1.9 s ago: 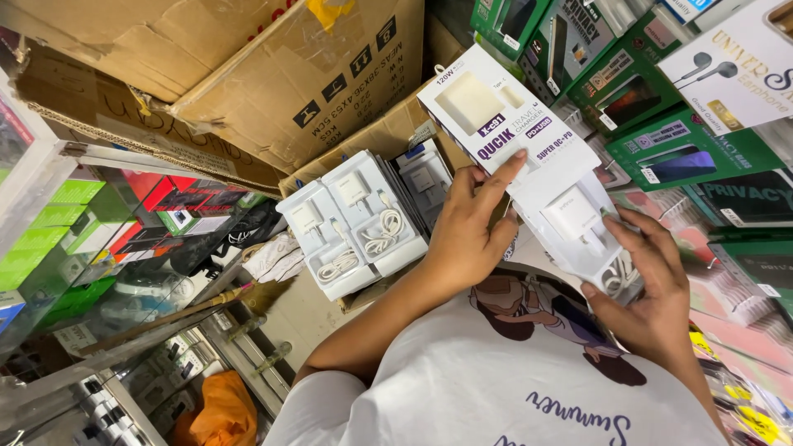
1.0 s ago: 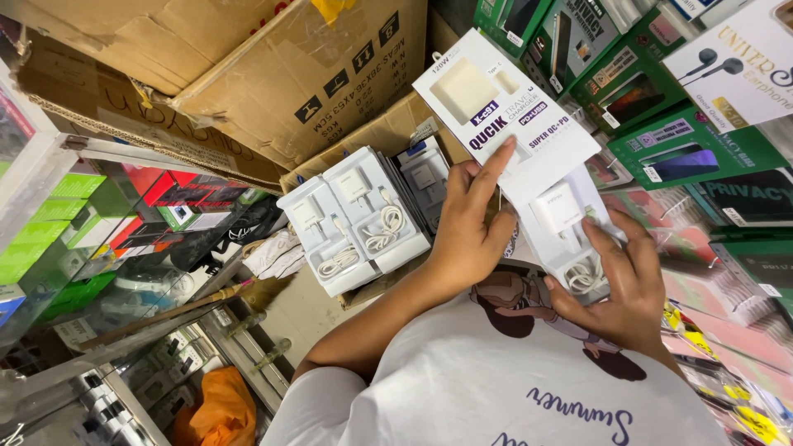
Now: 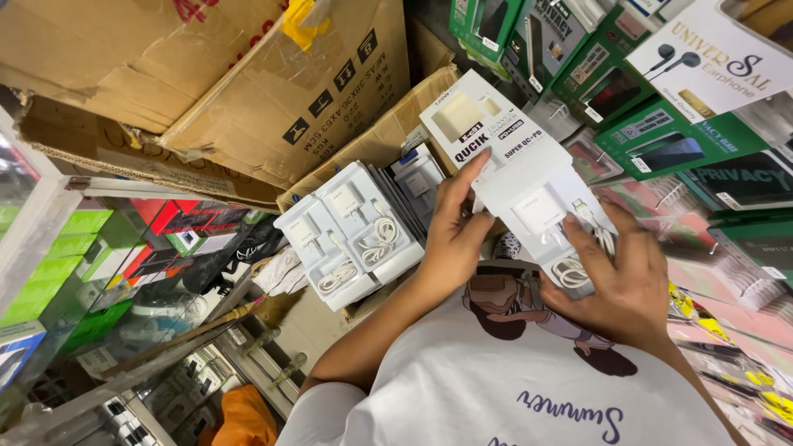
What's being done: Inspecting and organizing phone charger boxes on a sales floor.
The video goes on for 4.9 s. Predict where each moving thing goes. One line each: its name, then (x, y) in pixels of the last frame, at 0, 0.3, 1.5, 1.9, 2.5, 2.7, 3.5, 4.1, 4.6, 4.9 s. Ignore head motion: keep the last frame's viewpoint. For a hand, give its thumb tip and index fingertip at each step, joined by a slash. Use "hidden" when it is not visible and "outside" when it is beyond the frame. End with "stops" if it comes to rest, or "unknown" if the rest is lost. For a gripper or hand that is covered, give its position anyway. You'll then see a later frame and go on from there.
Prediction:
white and purple QUCIK charger box: (486, 134) (484, 129) (507, 143) (482, 134) (511, 141) (511, 139) (519, 143) (484, 147) (500, 153) (515, 157)
white tray with charger and cable: (553, 228) (550, 229) (556, 228) (522, 235) (517, 249) (516, 249) (523, 253) (508, 256) (523, 269) (544, 274)
left hand: (486, 220)/(485, 158) (490, 219)/(489, 159) (461, 196)/(472, 167) (443, 164)/(521, 151) (467, 165)/(533, 168) (469, 167)/(531, 172) (472, 202)/(557, 194) (458, 210)/(538, 207) (475, 225)/(556, 211) (490, 236)/(569, 209)
right hand: (549, 275)/(569, 220) (547, 274)/(571, 218) (534, 271)/(599, 199) (542, 269)/(568, 203) (571, 248)/(542, 215) (575, 246)/(546, 214) (577, 203)/(567, 189) (577, 238)/(594, 206) (549, 334)/(557, 272) (579, 338)/(587, 272)

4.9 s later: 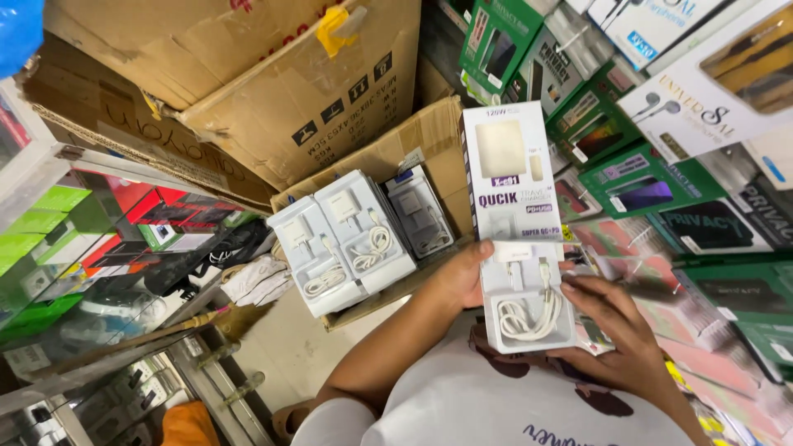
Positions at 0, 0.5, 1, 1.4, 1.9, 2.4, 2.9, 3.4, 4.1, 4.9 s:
white and purple QUCIK charger box: (511, 177) (487, 175) (444, 168) (459, 175) (458, 173) (436, 175) (436, 181) (441, 186) (447, 183) (433, 180)
white tray with charger and cable: (527, 287) (500, 288) (456, 275) (463, 265) (462, 263) (459, 282) (473, 281) (479, 282) (481, 276) (452, 257)
left hand: (483, 244)/(553, 230) (459, 241)/(519, 241) (413, 230)/(476, 232) (429, 242)/(483, 239) (425, 236)/(482, 234) (388, 212)/(474, 210) (395, 215)/(470, 210) (396, 216)/(474, 216) (405, 217)/(472, 213) (387, 199)/(474, 197)
right hand: (554, 351)/(565, 287) (524, 351)/(535, 281) (476, 336)/(503, 252) (477, 315)/(510, 241) (471, 307)/(504, 237) (478, 303)/(505, 248) (492, 302)/(475, 300) (488, 295)/(474, 289) (490, 286)/(482, 277) (489, 276)/(488, 259)

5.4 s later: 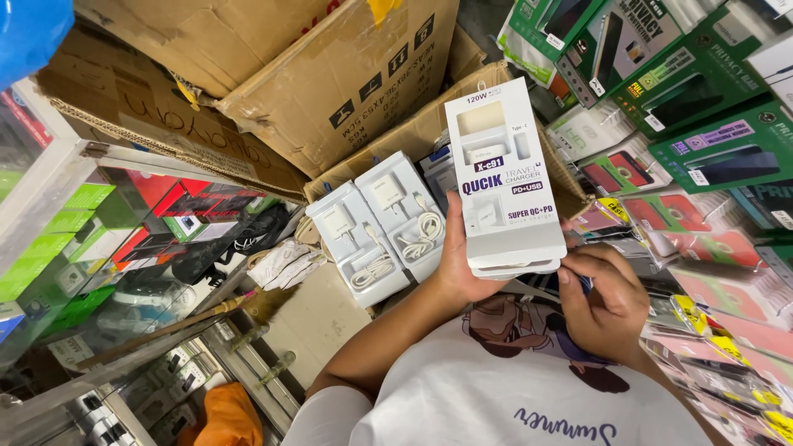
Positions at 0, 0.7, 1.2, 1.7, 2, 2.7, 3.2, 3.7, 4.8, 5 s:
white and purple QUCIK charger box: (501, 168) (490, 166) (513, 172) (500, 168) (514, 175) (517, 174) (506, 172) (512, 173) (534, 191) (539, 194)
white tray with charger and cable: (514, 254) (495, 185) (513, 182) (501, 180) (516, 195) (518, 193) (507, 185) (513, 176) (534, 183) (538, 186)
left hand: (443, 190)/(540, 187) (452, 191)/(528, 174) (472, 207)/(523, 198) (452, 185)/(529, 176) (464, 186)/(531, 184) (466, 185)/(527, 185) (461, 185)/(534, 186) (472, 192)/(533, 191) (488, 218)/(543, 213) (492, 234)/(549, 222)
right hand: (561, 269)/(565, 255) (553, 267)/(553, 245) (559, 264)/(576, 250) (560, 271)/(573, 251) (580, 253)/(575, 236) (579, 246)/(577, 236) (557, 251)/(564, 229) (561, 254)/(572, 239) (563, 259)/(595, 273) (563, 255)/(627, 260)

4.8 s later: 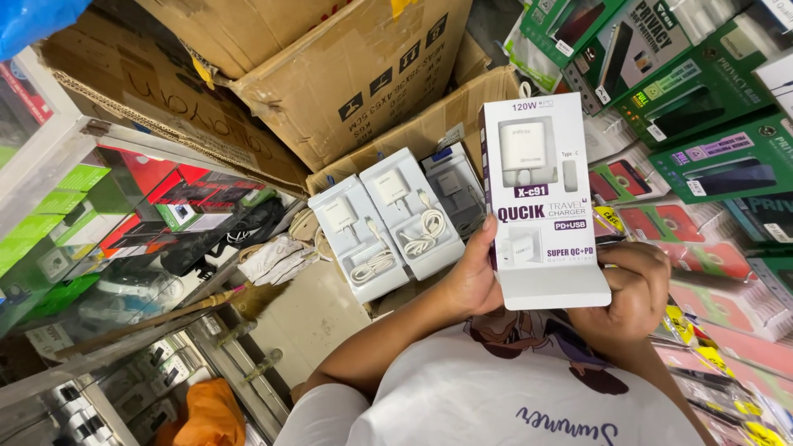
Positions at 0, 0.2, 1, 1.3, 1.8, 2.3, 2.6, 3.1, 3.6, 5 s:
white and purple QUCIK charger box: (539, 193) (543, 197) (557, 214) (573, 224) (574, 249) (571, 244) (570, 245) (571, 249) (564, 255) (535, 253)
left hand: (491, 219)/(545, 216) (495, 235)/(551, 226) (505, 213)/(571, 232) (525, 237)/(527, 200) (541, 268)/(551, 228) (543, 252)/(552, 221) (545, 261)/(550, 224) (565, 278)/(529, 194) (560, 259)/(544, 212) (530, 200)/(538, 192)
right hand: (565, 261)/(598, 275) (567, 256)/(631, 263) (588, 265)/(572, 231) (620, 256)/(601, 220) (619, 266)/(614, 236) (606, 268)/(633, 255) (583, 262)/(605, 237) (612, 256)/(673, 230) (634, 244)/(618, 238) (581, 213)/(570, 196)

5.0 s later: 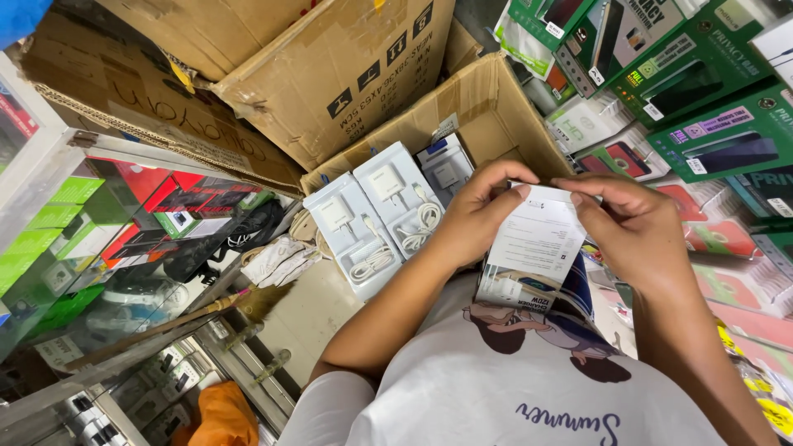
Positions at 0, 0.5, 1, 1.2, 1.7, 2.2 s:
left hand: (525, 192)/(534, 183) (524, 195)/(546, 189) (537, 212)/(548, 192) (533, 209)/(542, 192) (527, 198)/(533, 193) (524, 197)/(521, 193)

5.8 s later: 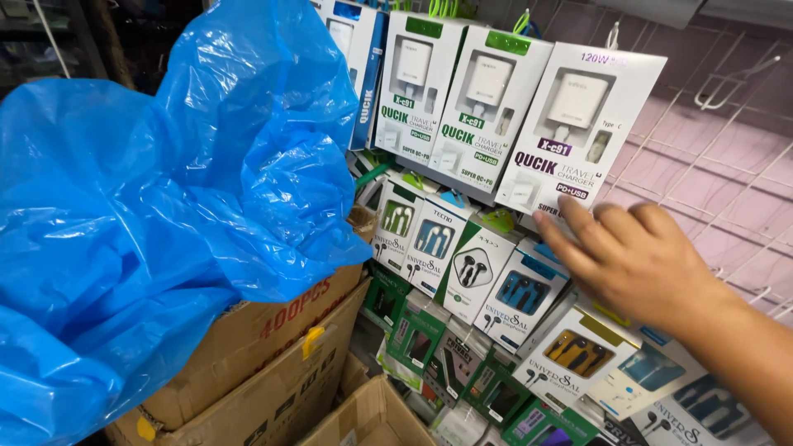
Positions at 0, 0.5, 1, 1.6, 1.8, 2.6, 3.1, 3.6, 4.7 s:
white tray with charger and cable: outside outside outside outside outside outside outside (383, 431) outside
right hand: (583, 260)/(538, 211) outside/(544, 423) outside outside outside outside outside outside outside

